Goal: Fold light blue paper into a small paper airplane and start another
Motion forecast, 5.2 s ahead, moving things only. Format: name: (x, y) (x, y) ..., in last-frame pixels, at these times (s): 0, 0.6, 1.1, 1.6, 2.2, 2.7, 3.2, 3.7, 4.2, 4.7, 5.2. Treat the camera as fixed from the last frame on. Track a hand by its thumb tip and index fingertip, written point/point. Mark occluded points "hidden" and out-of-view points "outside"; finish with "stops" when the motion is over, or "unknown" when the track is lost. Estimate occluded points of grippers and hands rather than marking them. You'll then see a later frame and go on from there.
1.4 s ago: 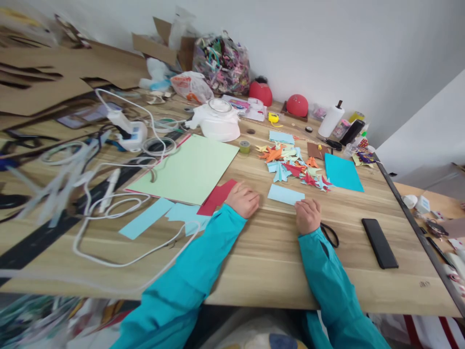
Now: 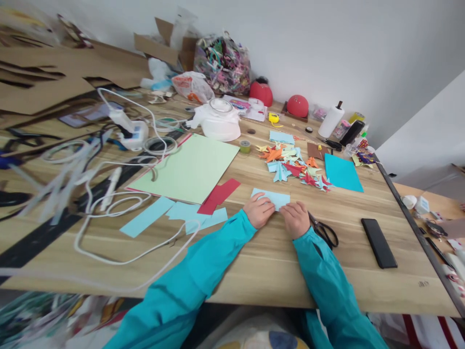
light blue paper sheet: (272, 200) (276, 204) (275, 213) (275, 214) (278, 213) (277, 214) (278, 214) (277, 215) (276, 219) (276, 224) (275, 216)
left hand: (270, 209)/(275, 211) (266, 200)/(274, 194) (271, 198)/(275, 202) (273, 201)/(274, 207) (279, 210)/(280, 208) (280, 212)/(281, 207) (278, 211)/(280, 208) (280, 211)/(280, 205) (280, 213)/(280, 207) (282, 218)/(282, 211) (279, 210)/(278, 206)
right hand: (285, 213)/(280, 210) (287, 209)/(286, 209) (286, 210)/(284, 214) (284, 212)/(283, 215) (287, 211)/(286, 210) (285, 211)/(284, 212) (286, 211)/(284, 211) (284, 212)/(283, 213) (289, 208)/(290, 210) (297, 204)/(295, 209) (289, 209)/(288, 213)

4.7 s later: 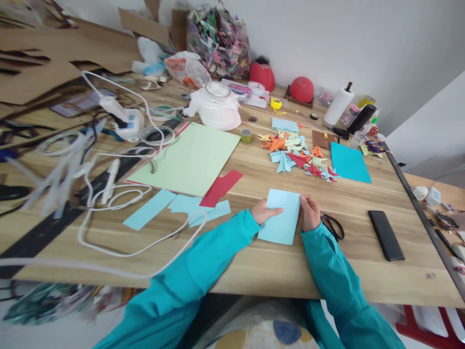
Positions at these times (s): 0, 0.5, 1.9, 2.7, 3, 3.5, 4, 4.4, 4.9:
light blue paper sheet: (280, 216) (279, 209) (283, 194) (287, 195) (290, 195) (290, 194) (286, 194) (282, 193) (279, 191)
left hand: (287, 211)/(286, 204) (283, 202)/(282, 198) (275, 203)/(281, 200) (282, 207)/(287, 209) (277, 204)/(279, 206) (276, 204)/(281, 201) (281, 207)/(286, 208) (277, 204)/(281, 207) (271, 198)/(274, 202)
right hand: (302, 197)/(299, 201) (293, 201)/(292, 205) (296, 205)/(290, 202) (288, 208)/(283, 209) (293, 206)/(287, 206) (294, 205)/(289, 205) (287, 208)/(282, 207) (290, 206)/(287, 206) (305, 199)/(302, 200)

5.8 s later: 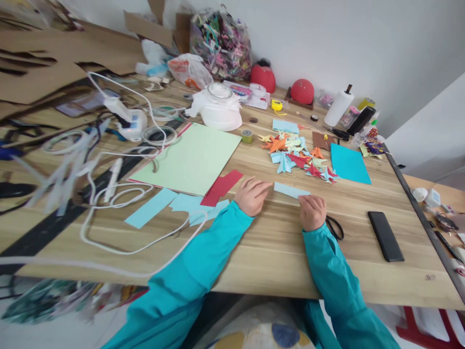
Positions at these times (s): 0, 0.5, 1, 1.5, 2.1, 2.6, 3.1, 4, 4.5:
light blue paper sheet: (291, 192) (284, 194) (279, 200) (274, 195) (272, 193) (263, 188) (261, 188) stops
black-handled scissors: (333, 226) (333, 226) (333, 226) (321, 219) (318, 202) (302, 214) (301, 216) (303, 225) (306, 223)
left hand: (266, 195)/(270, 196) (277, 193)/(279, 188) (281, 199)/(280, 191) (277, 192)/(275, 188) (273, 190)/(273, 187) (266, 186)/(264, 183) (261, 184)/(262, 181) stops
right hand: (303, 202)/(297, 198) (297, 200)/(296, 199) (292, 202)/(291, 202) (320, 218)/(320, 214) (323, 207)/(327, 193) (300, 200)/(286, 210) (297, 205)/(289, 202) (302, 210)/(284, 216) (304, 209)/(283, 217)

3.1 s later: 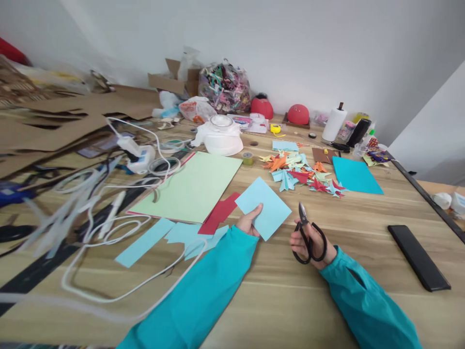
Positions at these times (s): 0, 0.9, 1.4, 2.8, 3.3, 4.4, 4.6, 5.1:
light blue paper sheet: (264, 208) (262, 210) (262, 210) (264, 213) (271, 218) (267, 208) stops
black-handled scissors: (307, 234) (306, 245) (309, 242) (289, 228) stops
left hand: (263, 204)/(265, 201) (261, 204)/(263, 201) (261, 205)/(263, 201) (271, 210)/(266, 203) (269, 214)/(270, 207) (276, 217)/(270, 207) stops
right hand: (304, 224)/(296, 222) (311, 229)/(290, 238) (313, 227)/(290, 240) (309, 231)/(289, 219) (312, 227)/(289, 217) (310, 228)/(290, 216) (310, 228)/(289, 218) (315, 224)/(287, 218)

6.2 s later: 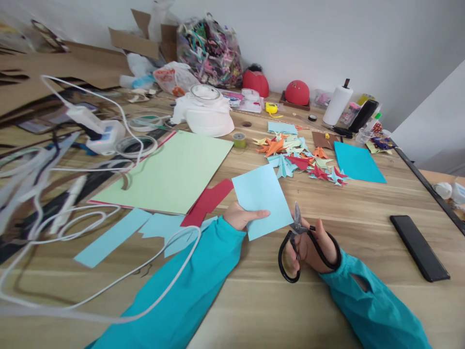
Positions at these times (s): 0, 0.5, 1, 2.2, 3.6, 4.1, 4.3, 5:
light blue paper sheet: (262, 201) (263, 202) (264, 208) (268, 214) (268, 214) (273, 220) (271, 223) (268, 220)
left hand: (272, 213)/(267, 197) (270, 213)/(266, 198) (267, 201)/(265, 194) (273, 208)/(270, 201) (273, 208)/(270, 199) (274, 209)/(273, 205) (271, 205)/(271, 201) (270, 204)/(267, 199)

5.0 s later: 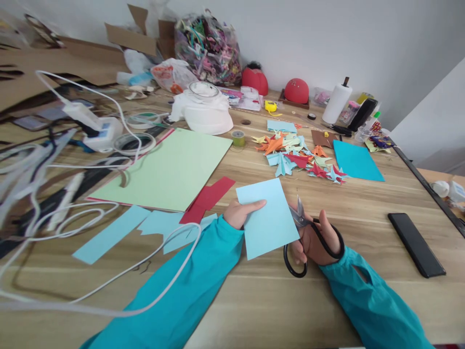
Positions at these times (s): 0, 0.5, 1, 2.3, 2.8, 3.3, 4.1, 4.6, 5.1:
light blue paper sheet: (267, 217) (271, 223) (277, 230) (278, 238) (281, 243) (281, 245) (280, 248) (277, 233) (277, 231)
black-handled scissors: (307, 228) (307, 225) (308, 224) (308, 223) (309, 223) (309, 223) (309, 221) (320, 213) (341, 208)
left hand: (269, 201)/(266, 196) (273, 206)/(271, 201) (277, 211)/(278, 205) (277, 209)/(275, 206) (280, 214)/(279, 209) (277, 210)/(275, 212) (279, 213)/(278, 215) (275, 205)/(271, 208) (280, 217)/(275, 207)
right hand: (321, 207)/(286, 206) (321, 206)/(286, 206) (321, 207)/(285, 212) (322, 206)/(287, 207) (320, 206)/(287, 210) (321, 206)/(286, 211) (322, 206)/(290, 204) (331, 200)/(308, 205) (335, 211)/(342, 201)

